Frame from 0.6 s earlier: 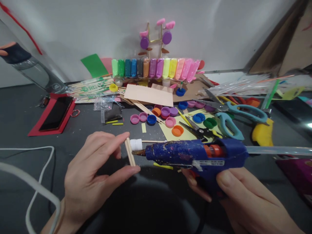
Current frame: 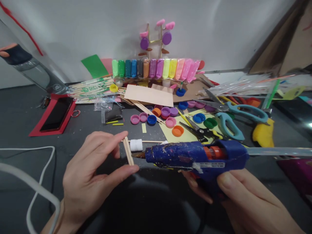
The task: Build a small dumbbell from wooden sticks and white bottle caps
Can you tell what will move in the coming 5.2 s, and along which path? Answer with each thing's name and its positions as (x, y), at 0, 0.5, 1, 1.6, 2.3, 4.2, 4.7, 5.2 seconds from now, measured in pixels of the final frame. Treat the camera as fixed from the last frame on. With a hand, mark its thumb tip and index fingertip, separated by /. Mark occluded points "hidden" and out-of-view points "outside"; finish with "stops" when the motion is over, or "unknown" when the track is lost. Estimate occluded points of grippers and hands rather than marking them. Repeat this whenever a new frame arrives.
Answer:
blue hot glue gun: (201, 158) (202, 158) (201, 160) (199, 161) (199, 162) (100, 141) stops
bundle of short wooden sticks: (128, 151) (126, 151) (126, 151) (124, 151) (123, 151) hidden (158, 181) (160, 179)
single short wooden stick: (180, 171) hidden hidden hidden hidden hidden (172, 181) (167, 181)
left hand: (133, 160)/(131, 130) (133, 160)/(129, 130) (132, 159)/(129, 131) (134, 164)/(125, 130) (133, 162)/(123, 129) unknown
right hand: (211, 166)/(194, 181) (214, 170)/(194, 180) (212, 168)/(197, 191) (212, 172)/(194, 184) (213, 170)/(195, 188) (179, 169)/(181, 172) (164, 178)/(174, 177) (158, 177)/(168, 177)

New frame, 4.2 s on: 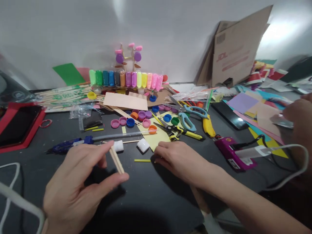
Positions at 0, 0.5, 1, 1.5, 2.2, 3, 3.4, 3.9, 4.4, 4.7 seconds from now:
bundle of short wooden sticks: hidden (136, 166) (138, 166) (139, 167) (139, 167) (138, 166) (137, 164) (135, 163) (137, 173) (138, 168)
single short wooden stick: hidden (146, 163) (142, 164) (142, 164) (141, 166) (140, 164) (139, 163) (137, 162) (138, 171) (138, 165)
right hand: (154, 158)/(156, 161) (139, 161)/(147, 161) (135, 162)/(144, 162) (134, 163)/(144, 163) (137, 162)/(144, 163) (135, 161)/(144, 163) (137, 156)/(146, 162) (134, 173)/(142, 176) (145, 174)/(147, 180) (143, 168)/(148, 176)

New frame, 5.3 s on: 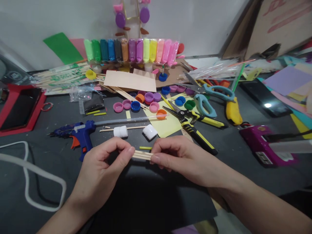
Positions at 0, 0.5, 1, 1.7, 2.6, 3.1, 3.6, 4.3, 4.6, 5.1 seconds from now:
bundle of short wooden sticks: (142, 156) (143, 154) (144, 152) (146, 160) (151, 165) (153, 161) (154, 161) (154, 161) (154, 161) (150, 162)
single short wooden stick: (143, 153) (143, 152) (144, 149) (146, 157) (151, 163) (153, 159) (153, 159) (153, 159) (153, 159) (149, 160)
joined white bottle caps: (120, 132) (120, 132) (120, 132) (120, 132) (120, 132) (120, 132) (121, 133) (128, 142) (130, 145) (128, 145)
left hand: (132, 147)/(129, 157) (130, 146)/(129, 156) (131, 146)/(132, 159) (137, 160)/(138, 154) (128, 145)/(127, 157) (116, 137)/(118, 139) (122, 137)/(122, 124) (129, 144)/(131, 135) (134, 151)/(132, 135) (132, 150)/(129, 141)
right hand: (145, 160)/(156, 167) (149, 154)/(156, 163) (150, 149)/(155, 151) (150, 160)/(160, 167) (159, 159)/(168, 168) (161, 153)/(163, 156) (155, 147)/(157, 150) (156, 141)/(154, 139) (156, 140)/(144, 126) (155, 160)/(160, 162)

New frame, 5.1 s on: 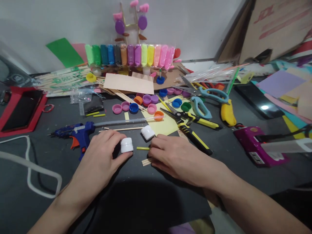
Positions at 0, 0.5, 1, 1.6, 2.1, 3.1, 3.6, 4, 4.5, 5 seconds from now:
bundle of short wooden sticks: (148, 161) (147, 157) (150, 153) (151, 154) (148, 155) (146, 153) (145, 160) stops
single short wooden stick: (147, 160) (148, 156) (150, 151) (150, 152) (147, 153) (146, 150) (145, 157) stops
joined white bottle caps: (127, 145) (129, 147) (135, 154) (123, 149) (120, 162) (107, 150) (120, 140) (128, 145) (129, 152) (129, 152)
joined white bottle caps: (148, 133) (148, 133) (148, 133) (148, 133) (148, 133) (148, 133) (148, 133) (148, 137) (142, 149) (142, 149)
left hand: (130, 149)/(127, 141) (134, 151)/(131, 142) (137, 156)/(139, 146) (131, 153)/(133, 141) (143, 156)/(137, 169) (128, 140)/(126, 146) (129, 143)/(125, 130) (132, 148)/(133, 136) (138, 152)/(140, 142) (140, 152)/(138, 140)
right hand: (152, 160)/(157, 161) (151, 155)/(155, 159) (151, 152)/(153, 157) (152, 150)/(152, 153) (150, 152)/(151, 155) (154, 149)/(160, 159) (156, 137)/(154, 131) (151, 141)/(145, 132) (145, 153)/(137, 142) (144, 154)/(137, 143)

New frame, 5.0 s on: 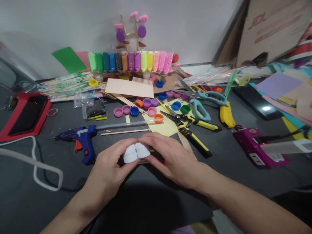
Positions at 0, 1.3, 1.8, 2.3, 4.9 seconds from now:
blue hot glue gun: (82, 136) (82, 136) (82, 147) (87, 83) hidden
joined white bottle caps: (130, 154) (129, 160) hidden hidden (116, 133)
joined white bottle caps: (142, 151) (151, 134) (154, 131) stops
left hand: (140, 154)/(139, 143) (133, 168)/(132, 152) unknown
right hand: (144, 156)/(137, 145) (144, 136)/(140, 133) (72, 152)/(82, 147) (73, 108)/(95, 117) unknown

